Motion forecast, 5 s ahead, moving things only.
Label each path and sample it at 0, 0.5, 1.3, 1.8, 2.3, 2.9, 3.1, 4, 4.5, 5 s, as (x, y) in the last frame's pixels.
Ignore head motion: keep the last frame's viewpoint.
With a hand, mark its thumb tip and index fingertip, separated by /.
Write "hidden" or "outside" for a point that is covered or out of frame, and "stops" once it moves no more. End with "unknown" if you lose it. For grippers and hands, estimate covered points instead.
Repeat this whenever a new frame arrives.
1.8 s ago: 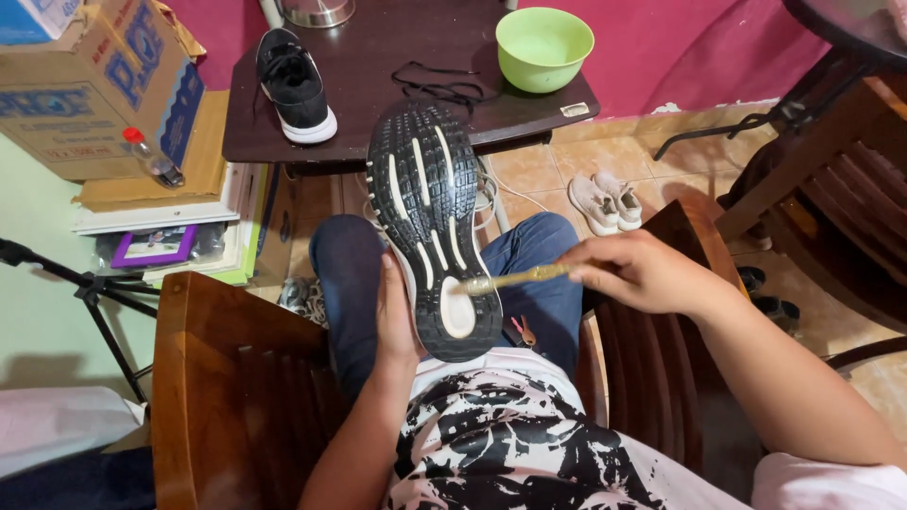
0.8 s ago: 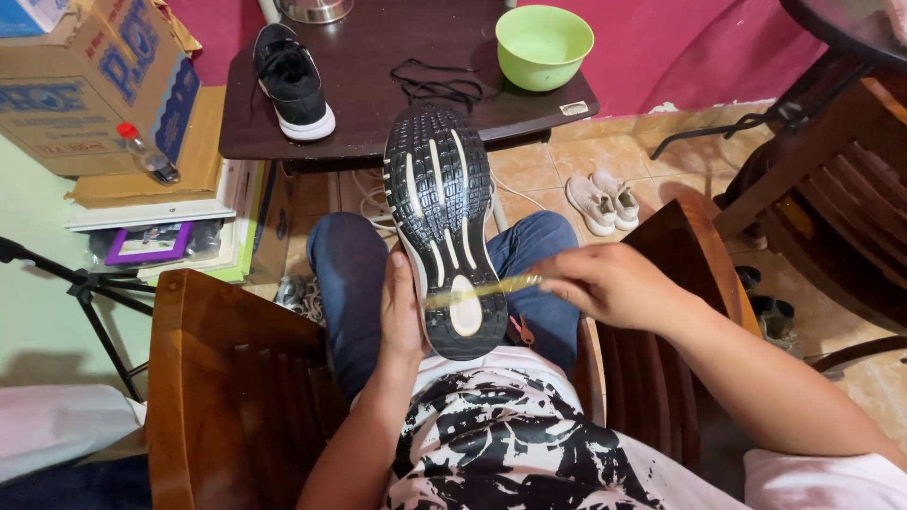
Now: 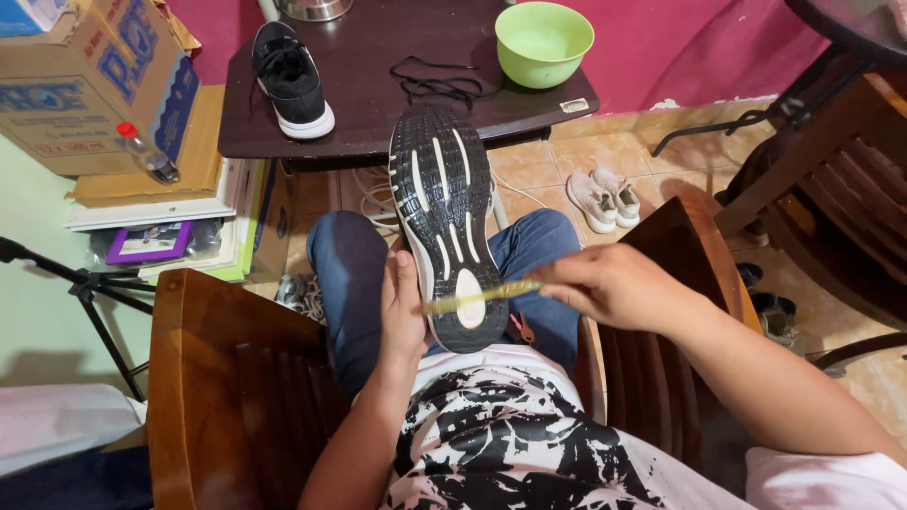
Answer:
yellow toothbrush: (493, 293) (497, 293) (497, 268) (498, 297) (502, 300) (499, 283) (497, 287) (497, 296) (500, 273) (500, 267)

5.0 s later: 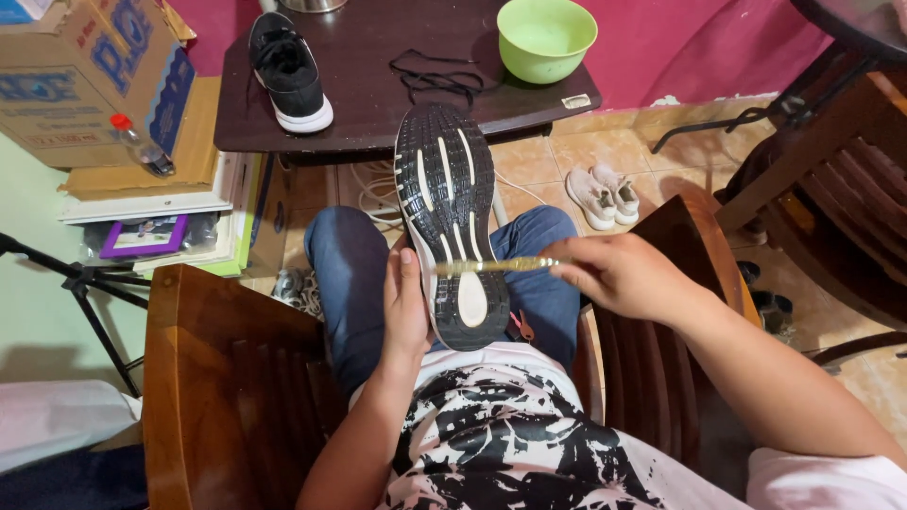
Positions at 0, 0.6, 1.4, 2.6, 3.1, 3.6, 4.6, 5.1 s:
black sneaker with white-striped sole: (451, 224) (446, 222) (446, 226) (469, 233) (521, 264) (553, 281) (460, 211) (446, 251)
yellow toothbrush: (500, 265) (509, 255) (522, 263) (602, 162) (663, 150) (667, 148) (624, 151) (569, 111)
left hand: (411, 253)/(414, 231) (403, 254)/(411, 233) (399, 253)/(413, 228) (419, 271)/(423, 233) (450, 291)/(468, 249) (467, 291)/(486, 261) (442, 283)/(379, 226) (431, 294)/(390, 246)
right hand: (550, 275)/(539, 267) (557, 267)/(547, 256) (565, 255)/(553, 245) (605, 205)/(595, 220) (595, 249)/(616, 221) (575, 303)/(559, 262) (560, 232)/(585, 211) (586, 147)/(598, 130)

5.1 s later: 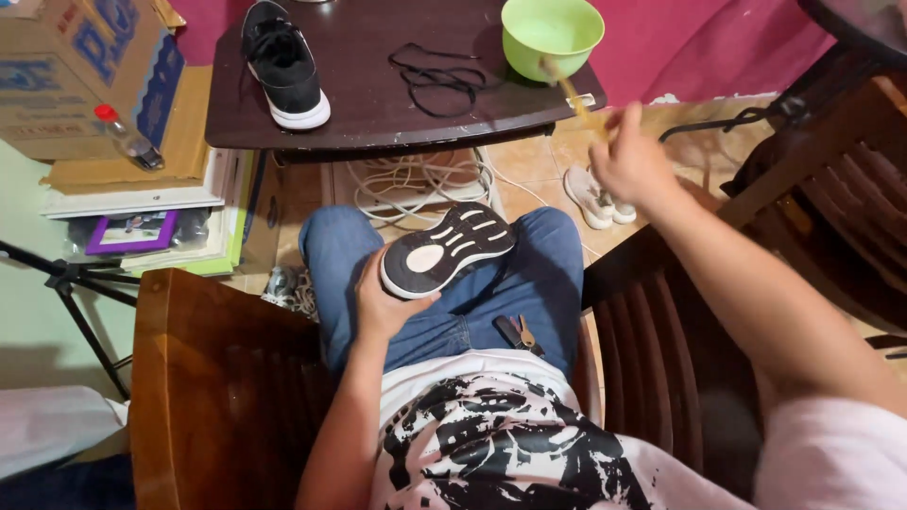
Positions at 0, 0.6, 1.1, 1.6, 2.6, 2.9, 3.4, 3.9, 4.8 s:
black sneaker with white-striped sole: (451, 249) (432, 239) (432, 236) (424, 214) (432, 218) (452, 257) (433, 240) (431, 240) (443, 257)
yellow toothbrush: (578, 106) (550, 42) (569, 44) (612, 24) (445, 263) (449, 296) (452, 279) (446, 307) (453, 277)
left hand: (435, 293)/(394, 244) (422, 282)/(371, 243) (427, 285)/(374, 246) (419, 275)/(354, 230) (428, 296)/(366, 220) (445, 319)/(395, 248) (428, 308)/(364, 237) (423, 306)/(360, 236) (435, 318)/(381, 248)
right hand: (595, 144)/(607, 126) (578, 49)/(569, 35) (596, 45)/(588, 42) (642, 43)/(635, 28) (529, 290)/(503, 265) (518, 310)/(502, 307) (522, 291)/(499, 275) (514, 305)/(493, 293) (511, 299)/(490, 278)

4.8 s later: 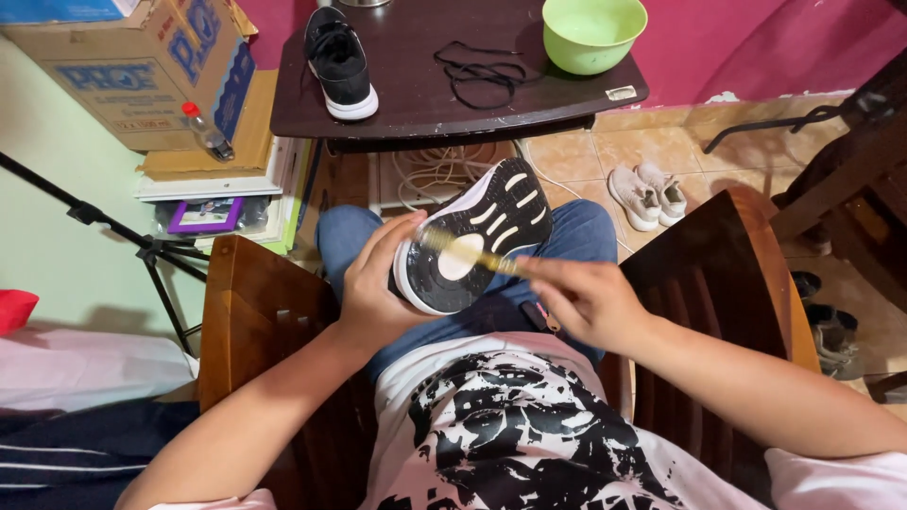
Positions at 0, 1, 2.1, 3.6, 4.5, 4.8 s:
black sneaker with white-striped sole: (473, 237) (478, 238) (476, 252) (473, 260) (476, 265) (480, 269)
yellow toothbrush: (483, 258) (481, 258) (490, 259) (494, 271) (485, 290) (491, 288)
left hand: (463, 293)/(417, 224) (466, 303)/(419, 224) (463, 314)/(425, 227) (460, 317)/(430, 226) (460, 324)/(435, 230) (462, 327)/(442, 235)

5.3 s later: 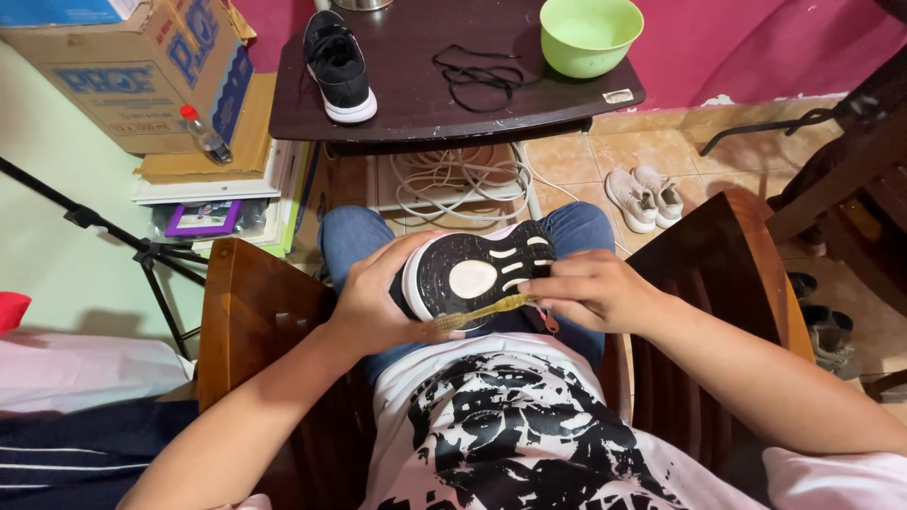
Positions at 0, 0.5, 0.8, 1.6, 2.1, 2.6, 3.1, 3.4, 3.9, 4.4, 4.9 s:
black sneaker with white-striped sole: (479, 272) (480, 272) (480, 277) (479, 275) (475, 263) (460, 233) (459, 232) (456, 234) (452, 229) (447, 223) (446, 223)
yellow toothbrush: (496, 307) (499, 278) (496, 286) (497, 286) (494, 300) (501, 275) (497, 275) (488, 281) (493, 271) (500, 264) (498, 273)
left hand: (463, 329)/(442, 237) (461, 331)/(440, 238) (464, 334)/(444, 238) (463, 337)/(443, 239) (460, 327)/(430, 232) (455, 302)/(400, 214) (449, 297)/(395, 218) (452, 298)/(399, 217) (448, 295)/(390, 214) (442, 290)/(382, 207) (440, 288)/(382, 204)
right hand: (542, 294)/(519, 286) (543, 283)/(523, 270) (542, 287)/(520, 276) (542, 286)/(522, 278) (544, 294)/(523, 285) (547, 278)/(528, 266) (545, 284)/(527, 270) (539, 290)/(521, 275) (540, 282)/(522, 268) (546, 274)/(527, 261) (538, 280)/(521, 268)

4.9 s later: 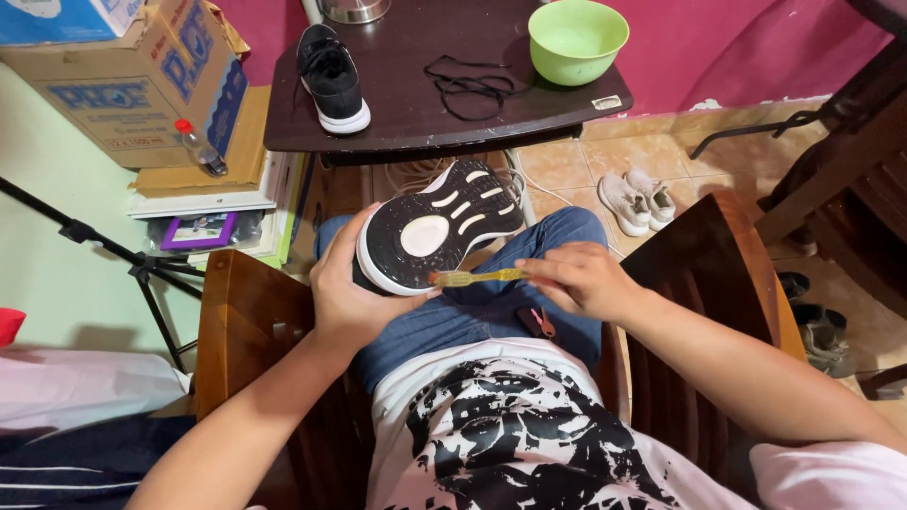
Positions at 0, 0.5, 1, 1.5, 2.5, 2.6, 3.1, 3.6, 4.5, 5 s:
black sneaker with white-striped sole: (441, 227) (442, 227) (449, 235) (449, 238) (449, 237) (453, 240) (454, 242) (445, 232) (452, 238) (449, 230)
yellow toothbrush: (493, 276) (493, 268) (485, 283) (483, 284) (488, 275) (482, 289) (472, 297) (486, 273) (481, 290) (487, 274)
left hand: (436, 291)/(378, 210) (438, 294)/(380, 209) (445, 301)/(393, 215) (443, 298)/(395, 216) (440, 304)/(390, 215) (443, 306)/(397, 217) (449, 302)/(404, 216) (436, 299)/(383, 209) (448, 306)/(389, 217) (444, 301)/(382, 221)

